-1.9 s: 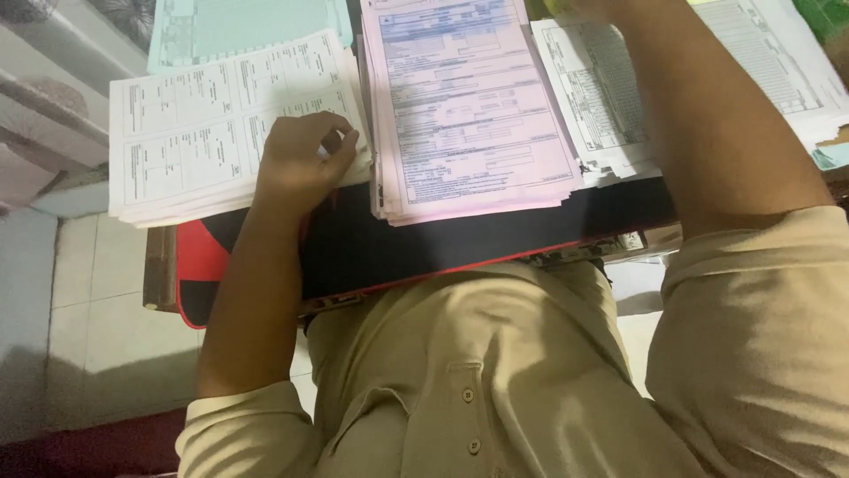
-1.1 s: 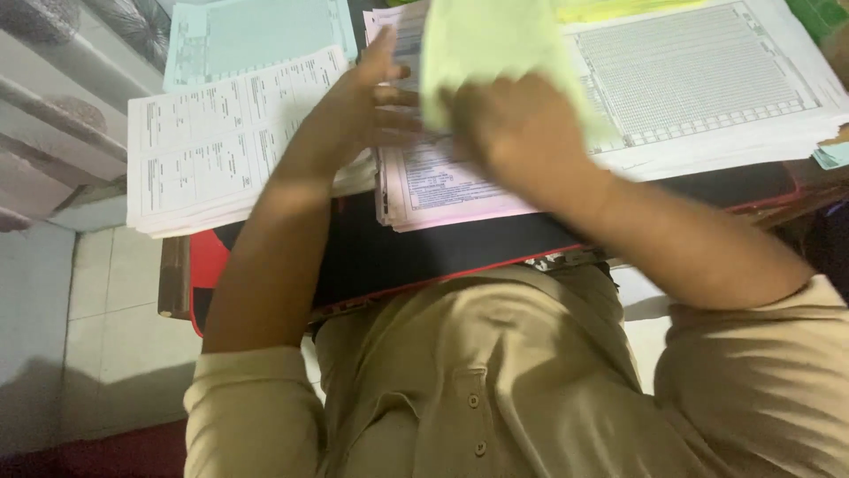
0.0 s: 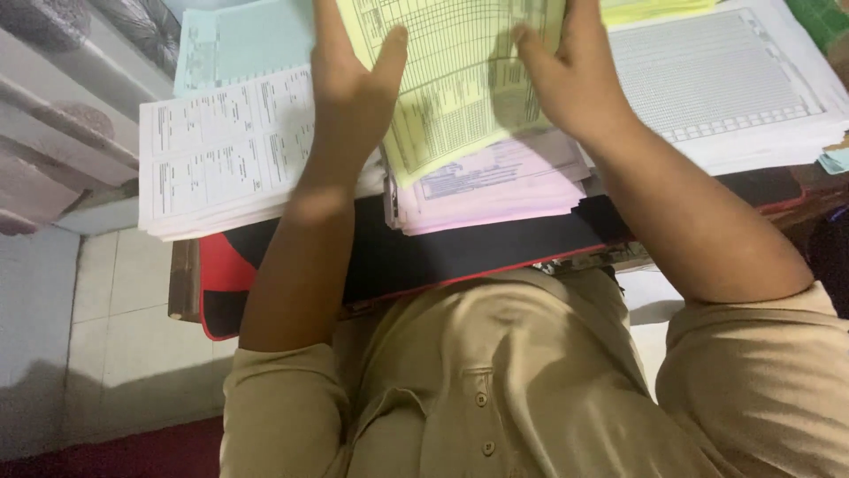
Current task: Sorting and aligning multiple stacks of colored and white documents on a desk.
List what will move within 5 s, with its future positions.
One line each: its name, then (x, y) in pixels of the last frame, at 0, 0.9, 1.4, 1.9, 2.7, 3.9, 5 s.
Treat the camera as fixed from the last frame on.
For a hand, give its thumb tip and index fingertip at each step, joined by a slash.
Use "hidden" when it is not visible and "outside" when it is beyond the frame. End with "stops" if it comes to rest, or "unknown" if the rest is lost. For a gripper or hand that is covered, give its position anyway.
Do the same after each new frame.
bunch of yellow forms: (462, 64) (493, 42) (556, 19) outside stops
left hand: (406, 28)/outside outside (391, 86)/(387, 68) (339, 104)/(335, 84) (337, 137)/(348, 106) (342, 150)/(334, 112) (351, 166)/(349, 131)
right hand: (521, 31)/outside (520, 44)/(511, 51) unknown

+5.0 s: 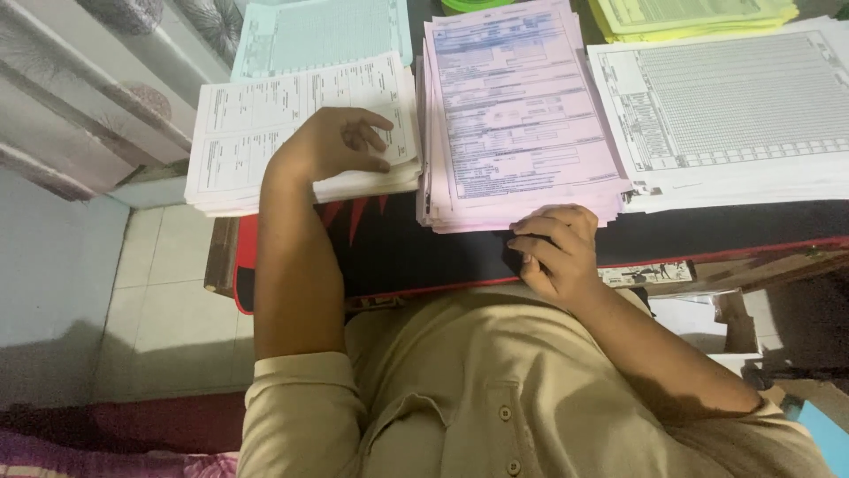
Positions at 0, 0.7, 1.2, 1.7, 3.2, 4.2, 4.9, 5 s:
white four-panel form sheet: (302, 126) (302, 126) (303, 126) (329, 120) hidden (727, 100) stops
left hand: (386, 165)/(388, 131) (385, 163)/(390, 138) (380, 147)/(391, 124) (401, 109)/(419, 98) (397, 123)/(396, 103) (397, 133)/(395, 123) (416, 145)/(413, 134) (417, 145)/(414, 134)
right hand: (524, 249)/(512, 249) (525, 249)/(511, 248) (527, 248)/(511, 248) (536, 235)/(524, 205) unknown

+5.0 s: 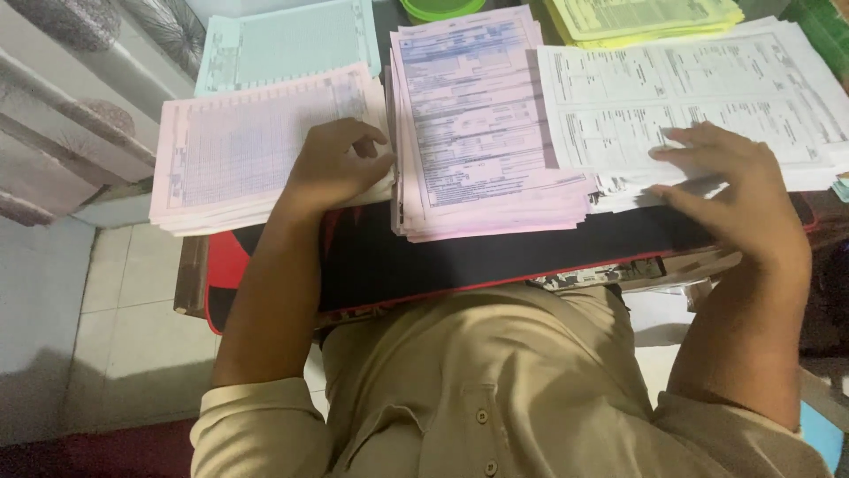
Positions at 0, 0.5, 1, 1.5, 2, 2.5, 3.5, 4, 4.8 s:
white four-panel form sheet: (683, 105) (680, 99) (678, 104) (678, 102) (678, 102) (675, 96) (702, 92) stops
left hand: (389, 156)/(385, 145) (409, 179)/(409, 153) (405, 174)/(406, 160) (395, 152)/(400, 135) (406, 169)/(407, 155) (348, 155)/(349, 135) (355, 143)/(340, 138) (325, 101)/(319, 110) (377, 137)/(368, 155)
right hand: (656, 194)/(654, 156) (611, 198)/(610, 184) (607, 212)/(572, 192) (600, 212)/(581, 185) (599, 210)/(579, 184) (616, 210)/(595, 177) (585, 162)/(579, 139) (568, 166)/(570, 155) (600, 145)/(607, 119)

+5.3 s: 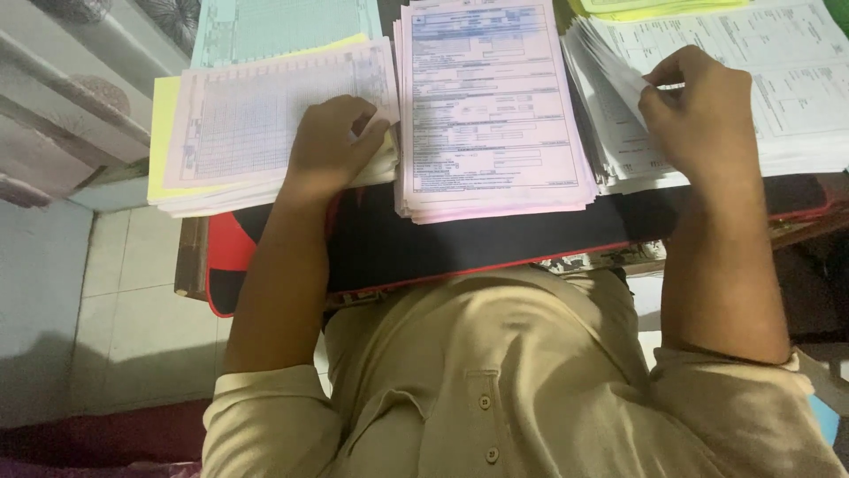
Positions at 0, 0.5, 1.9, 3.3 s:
white four-panel form sheet: (736, 64) (766, 61) (789, 61) (816, 59)
left hand: (381, 118)/(365, 140) (550, 121)/(532, 124) (639, 99)/(651, 53) (677, 81)/(631, 68)
right hand: (653, 91)/(652, 86) (692, 78)/(686, 71) (706, 130)/(704, 105) (719, 119)/(722, 89)

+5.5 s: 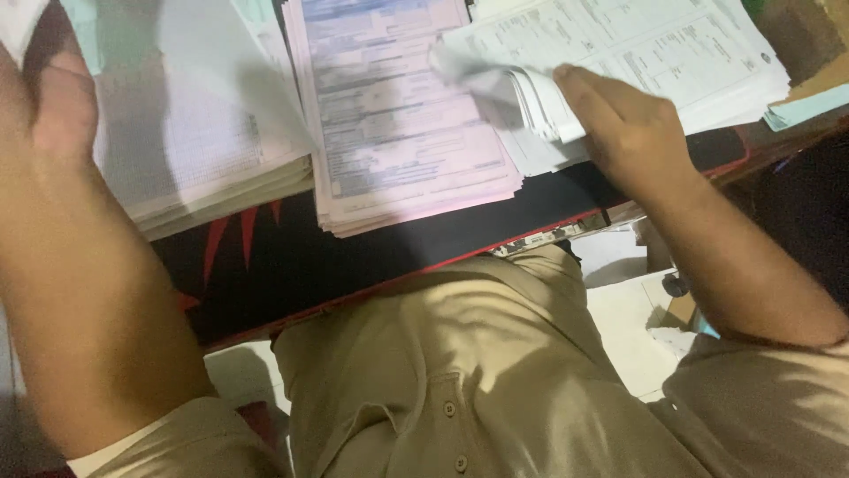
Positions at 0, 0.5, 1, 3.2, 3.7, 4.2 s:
white four-panel form sheet: (624, 56) (632, 46) (674, 67) stops
bunch of white grid sheets: hidden hidden (272, 34) (386, 66) (385, 74) (365, 48)
right hand: (597, 115)/(564, 72) (578, 130)/(554, 99) (508, 174)/(457, 160) unknown

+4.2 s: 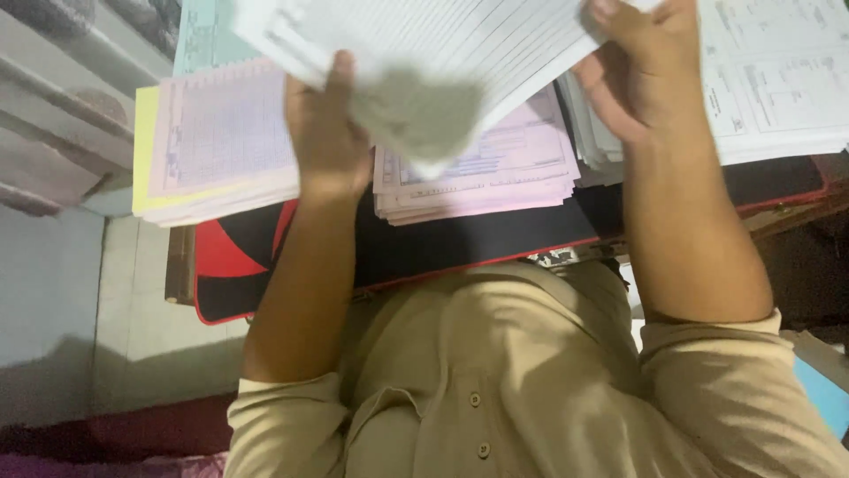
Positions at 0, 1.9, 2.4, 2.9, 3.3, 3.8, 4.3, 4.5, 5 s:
bunch of white grid sheets: (451, 40) (599, 26) (721, 44) (700, 65) (700, 65) (700, 65) (704, 52) (698, 51) (704, 47)
left hand: (342, 57)/(330, 39) (445, 45)/(446, 21) (611, 42)/(608, 5) (429, 27)/(432, 22) (410, 118)/(404, 88) (415, 124)/(408, 100) (413, 118)/(408, 95) (413, 117)/(408, 95) (420, 106)/(408, 87)
right hand: (603, 4)/outside (768, 41)/outside unknown

